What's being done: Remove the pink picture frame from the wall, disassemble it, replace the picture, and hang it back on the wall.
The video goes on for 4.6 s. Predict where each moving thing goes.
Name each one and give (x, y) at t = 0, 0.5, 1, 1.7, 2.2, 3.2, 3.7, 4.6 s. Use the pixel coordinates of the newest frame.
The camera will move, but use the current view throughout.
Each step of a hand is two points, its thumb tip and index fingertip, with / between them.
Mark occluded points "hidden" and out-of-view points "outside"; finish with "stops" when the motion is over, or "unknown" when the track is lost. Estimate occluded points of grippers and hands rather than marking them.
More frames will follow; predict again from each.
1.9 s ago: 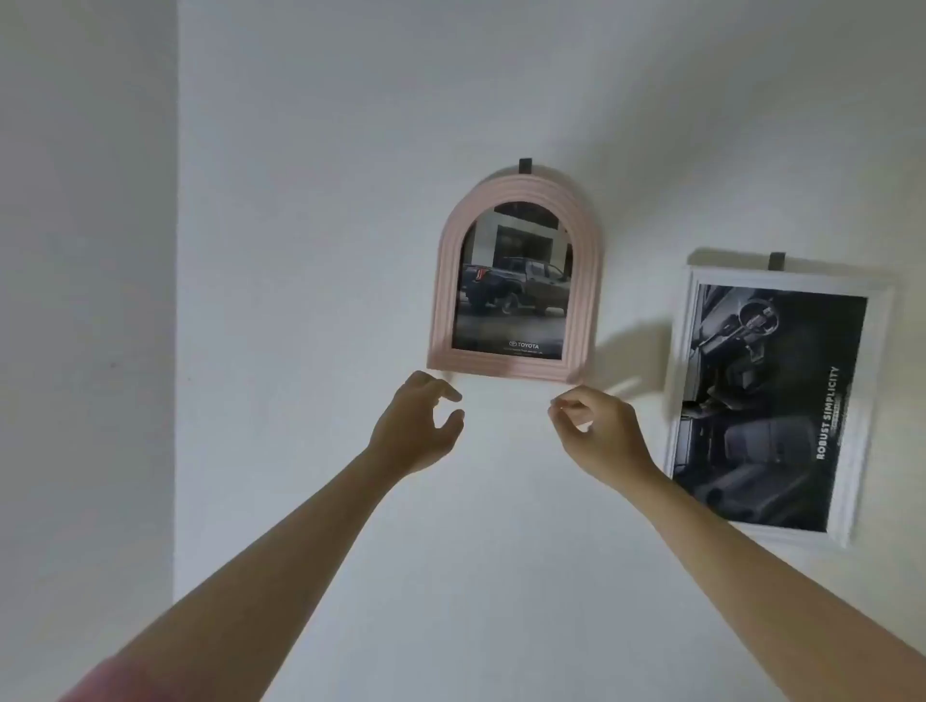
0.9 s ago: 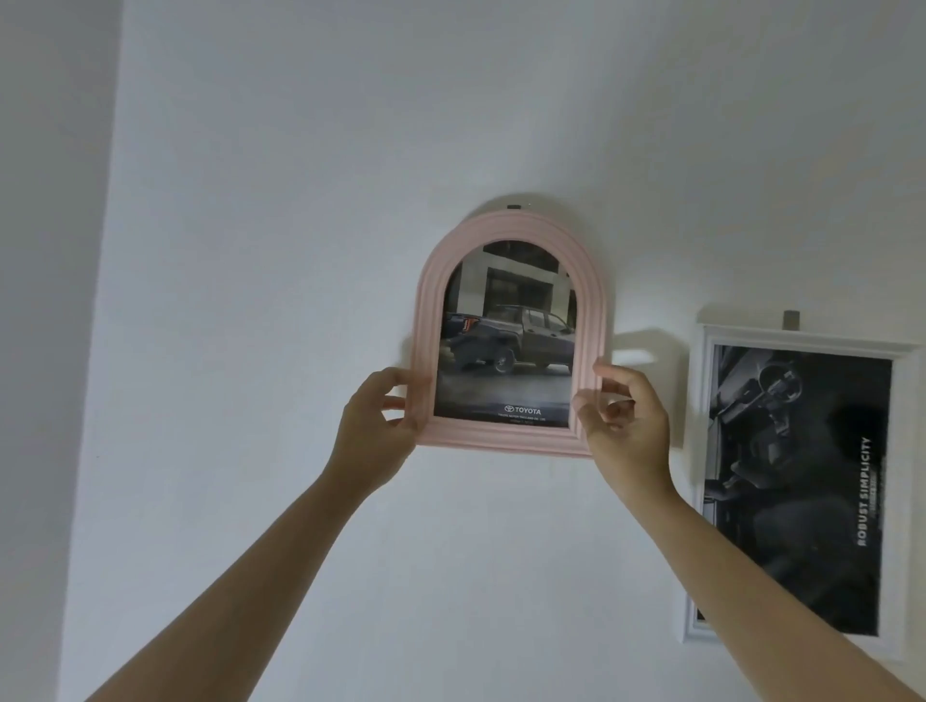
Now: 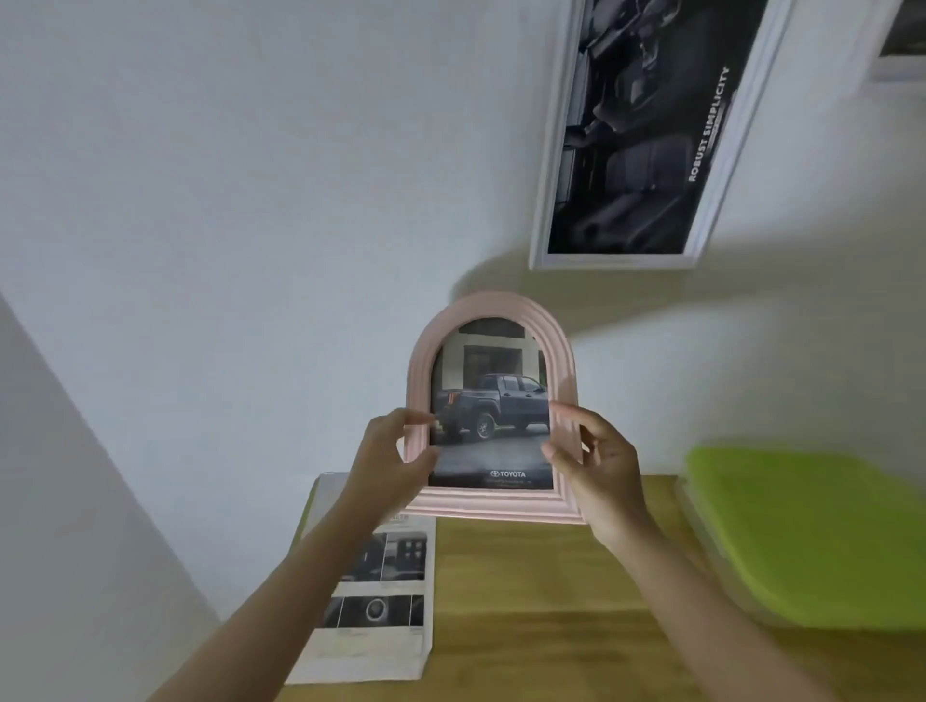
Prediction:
pink arched picture frame: (491, 410) (661, 606) (786, 686) outside (609, 696) (595, 683) (587, 676) (596, 683)
brown arched backing board: hidden hidden hidden (648, 688) (584, 685) (583, 685) (579, 681) (579, 676)
arched dark truck picture with stained pale back: (491, 405) (631, 595) hidden hidden hidden hidden hidden hidden
left hand: (436, 447)/(434, 420) (661, 520)/(660, 493) (697, 560)/(680, 541) (570, 666)/(558, 614) outside/(506, 697) outside/(502, 692) outside/(497, 691) outside/(500, 689)
right hand: (539, 448)/(549, 407) (659, 623)/(650, 582) (722, 676)/(719, 646) (709, 692)/(714, 644) (635, 693)/(637, 646) (551, 589)/(549, 562) (542, 599)/(540, 567) (540, 604)/(541, 557)

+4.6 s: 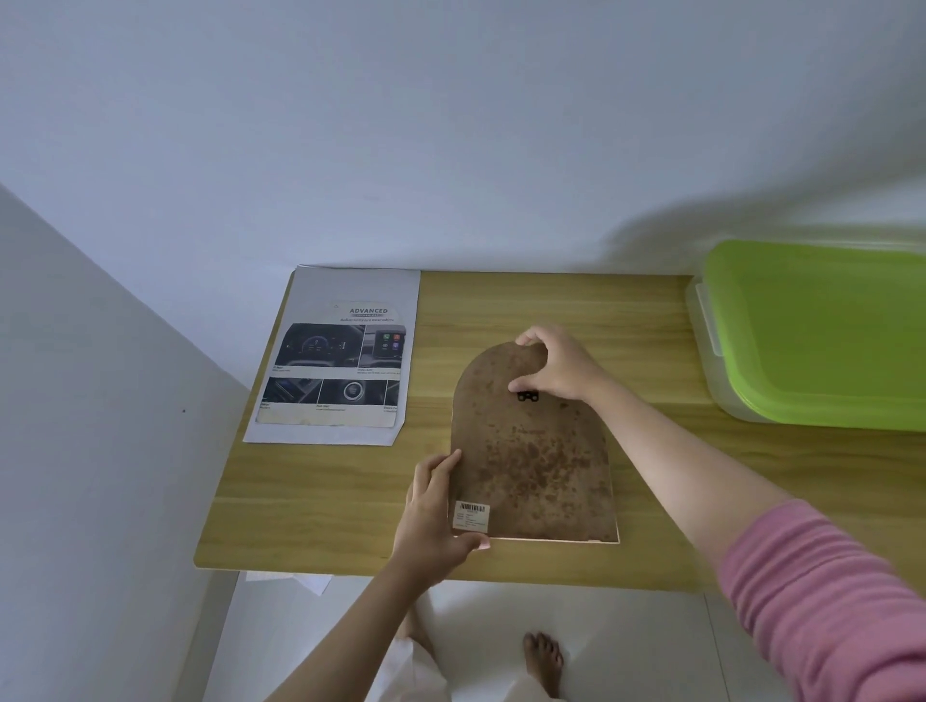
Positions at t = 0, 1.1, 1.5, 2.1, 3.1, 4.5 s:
pink arched picture frame: (532, 452) (470, 436) stops
brown arched backing board: (531, 444) (474, 412) (596, 442) (656, 477) (655, 466) (655, 466)
arched dark truck picture with stained pale back: hidden hidden (446, 426) (446, 426) (471, 435) (488, 419)
left hand: (492, 543)/(458, 450) (425, 503)/(401, 419) (554, 533)/(524, 455) (622, 558)/(590, 506) (451, 494)/(424, 430) (445, 464)/(434, 419)
right hand: (506, 387)/(516, 346) (520, 466)/(537, 421) (651, 494)/(659, 446) (713, 531)/(718, 486) (502, 420)/(509, 372) (558, 443)/(550, 409)

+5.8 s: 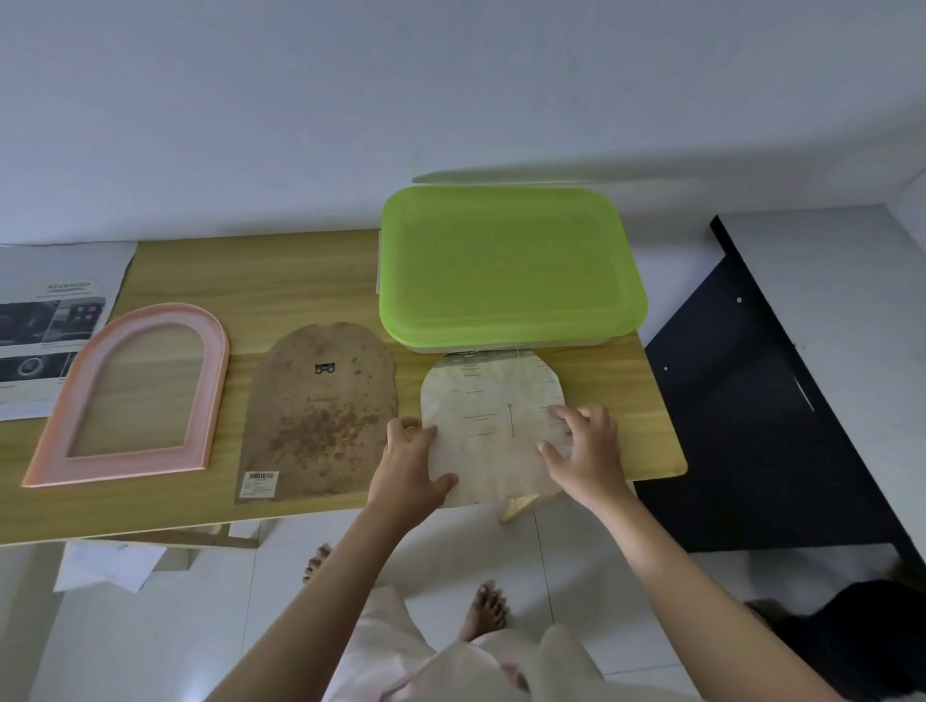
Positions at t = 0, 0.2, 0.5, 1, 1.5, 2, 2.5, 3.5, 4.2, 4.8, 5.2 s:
arched brochure picture with silver truck and dashboard photos: (40, 336) (40, 336) (40, 336) (40, 336) (40, 336) (44, 350) (31, 343) (178, 394) (179, 404) (136, 400) (136, 400)
left hand: (457, 473)/(433, 425) (453, 470)/(430, 419) (446, 454)/(430, 418) (198, 408)/(195, 390) outside outside outside (59, 430)/(71, 397) (73, 426)/(69, 404) (244, 478)/(241, 465) (249, 497)/(251, 469)
right hand: (541, 446)/(548, 415) (539, 448)/(548, 420) (542, 438)/(552, 413) (297, 383)/(295, 365) (51, 320)/(64, 296) (53, 329)/(84, 280) (37, 331)/(19, 308) (183, 386)/(212, 352) (175, 400)/(208, 367) (350, 440)/(372, 407) (354, 442)/(381, 406)

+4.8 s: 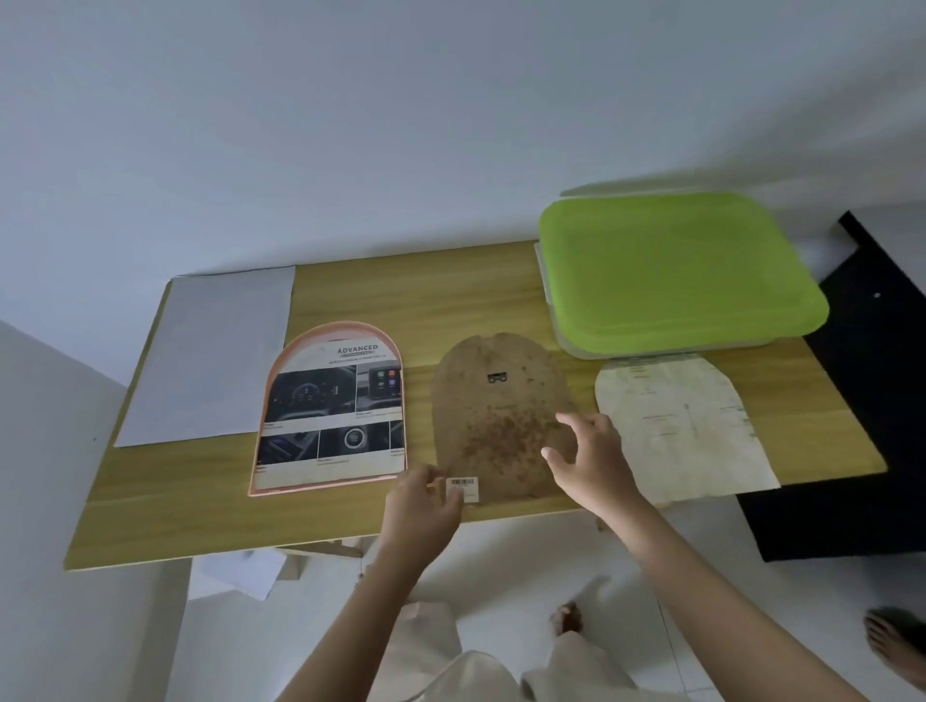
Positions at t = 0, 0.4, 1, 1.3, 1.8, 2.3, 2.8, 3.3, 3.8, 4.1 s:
brown arched backing board: (503, 418) (508, 424) (410, 414) (350, 414) (338, 410) (337, 413) (338, 413) (340, 412) stops
left hand: (457, 485)/(445, 473) (461, 504)/(459, 476) (352, 503)/(344, 464) (281, 494)/(278, 459) (277, 486)/(270, 456) (286, 479)/(275, 452) (289, 465)/(272, 438) (292, 465)/(276, 425) (296, 465)/(285, 400) (296, 464)/(284, 398)
right hand: (547, 446)/(558, 415) (551, 449)/(565, 413) (445, 440)/(463, 395) (381, 435)/(400, 394) (370, 429)/(390, 391) (383, 438)/(393, 400) (383, 441)/(392, 401) (372, 445)/(379, 392) (360, 451)/(373, 370) (351, 407)/(374, 332)

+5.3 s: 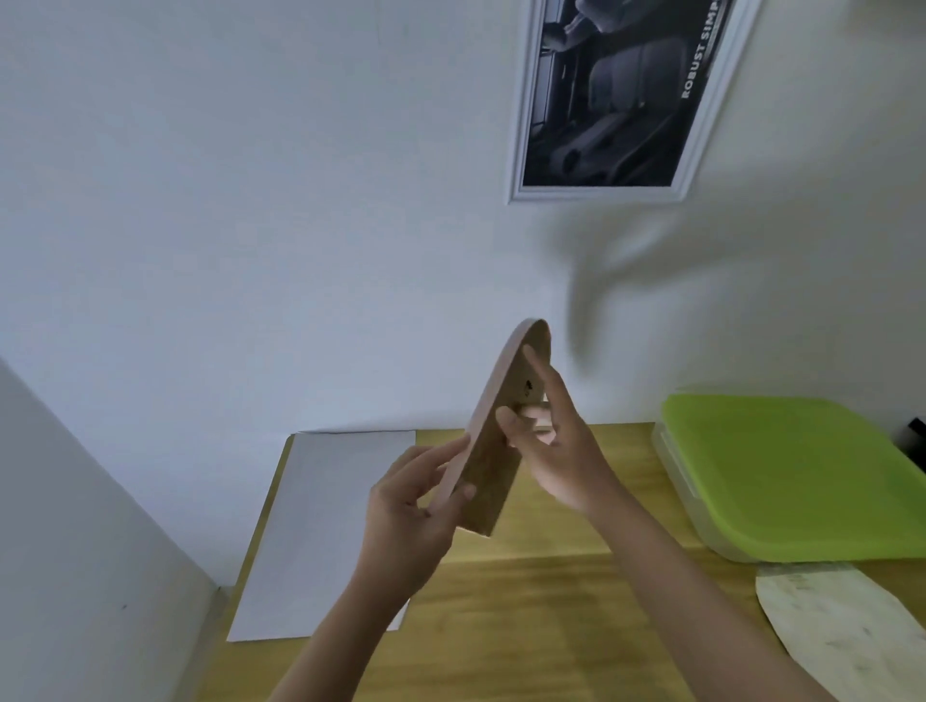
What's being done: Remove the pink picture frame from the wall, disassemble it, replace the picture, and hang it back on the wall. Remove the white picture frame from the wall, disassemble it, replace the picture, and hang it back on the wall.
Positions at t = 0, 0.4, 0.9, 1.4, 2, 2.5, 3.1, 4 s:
pink arched picture frame: (496, 427) (480, 393) (469, 365) (406, 241) outside outside outside outside
arched brochure picture with silver truck and dashboard photos: hidden (477, 386) (468, 362) (407, 237) outside outside outside outside
left hand: (470, 486)/(469, 437) (488, 510)/(485, 463) (376, 404)/(384, 375) (318, 326)/(308, 281) outside outside outside outside
right hand: (499, 409)/(527, 345) (520, 409)/(547, 352) (548, 375)/(565, 323) (490, 282)/(491, 231) outside outside outside (649, 4)/outside

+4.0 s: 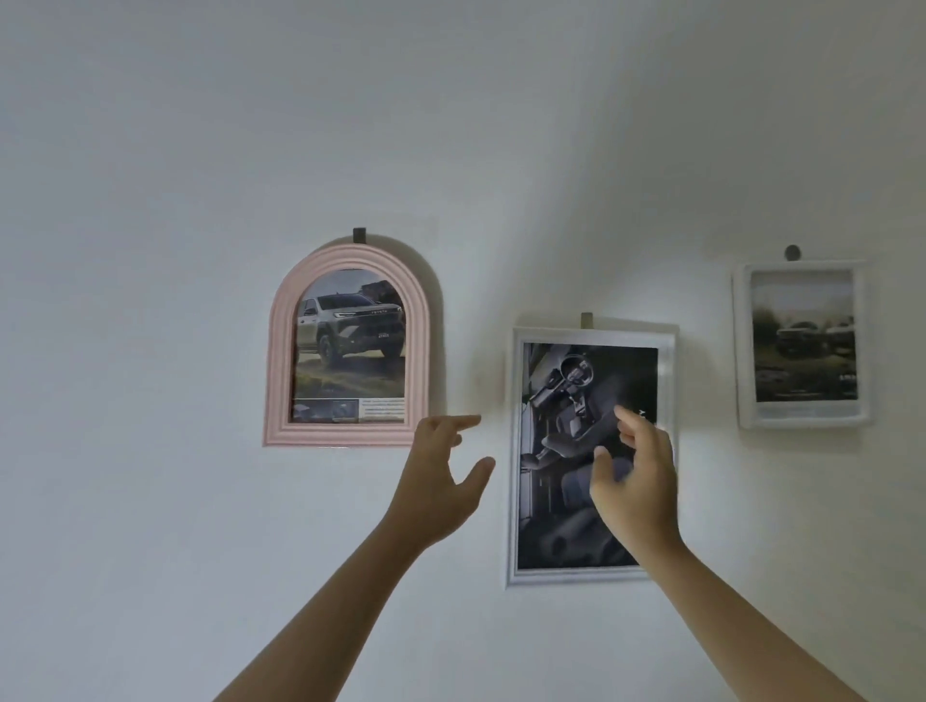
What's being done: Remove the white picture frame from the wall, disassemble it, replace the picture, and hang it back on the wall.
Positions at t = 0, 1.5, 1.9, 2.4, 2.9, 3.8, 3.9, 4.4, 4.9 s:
white rectangular picture frame: (590, 454) outside outside outside outside outside outside outside outside
left hand: (492, 459)/(480, 417) outside outside outside outside outside outside outside outside
right hand: (596, 454)/(613, 411) outside outside outside outside outside outside outside outside

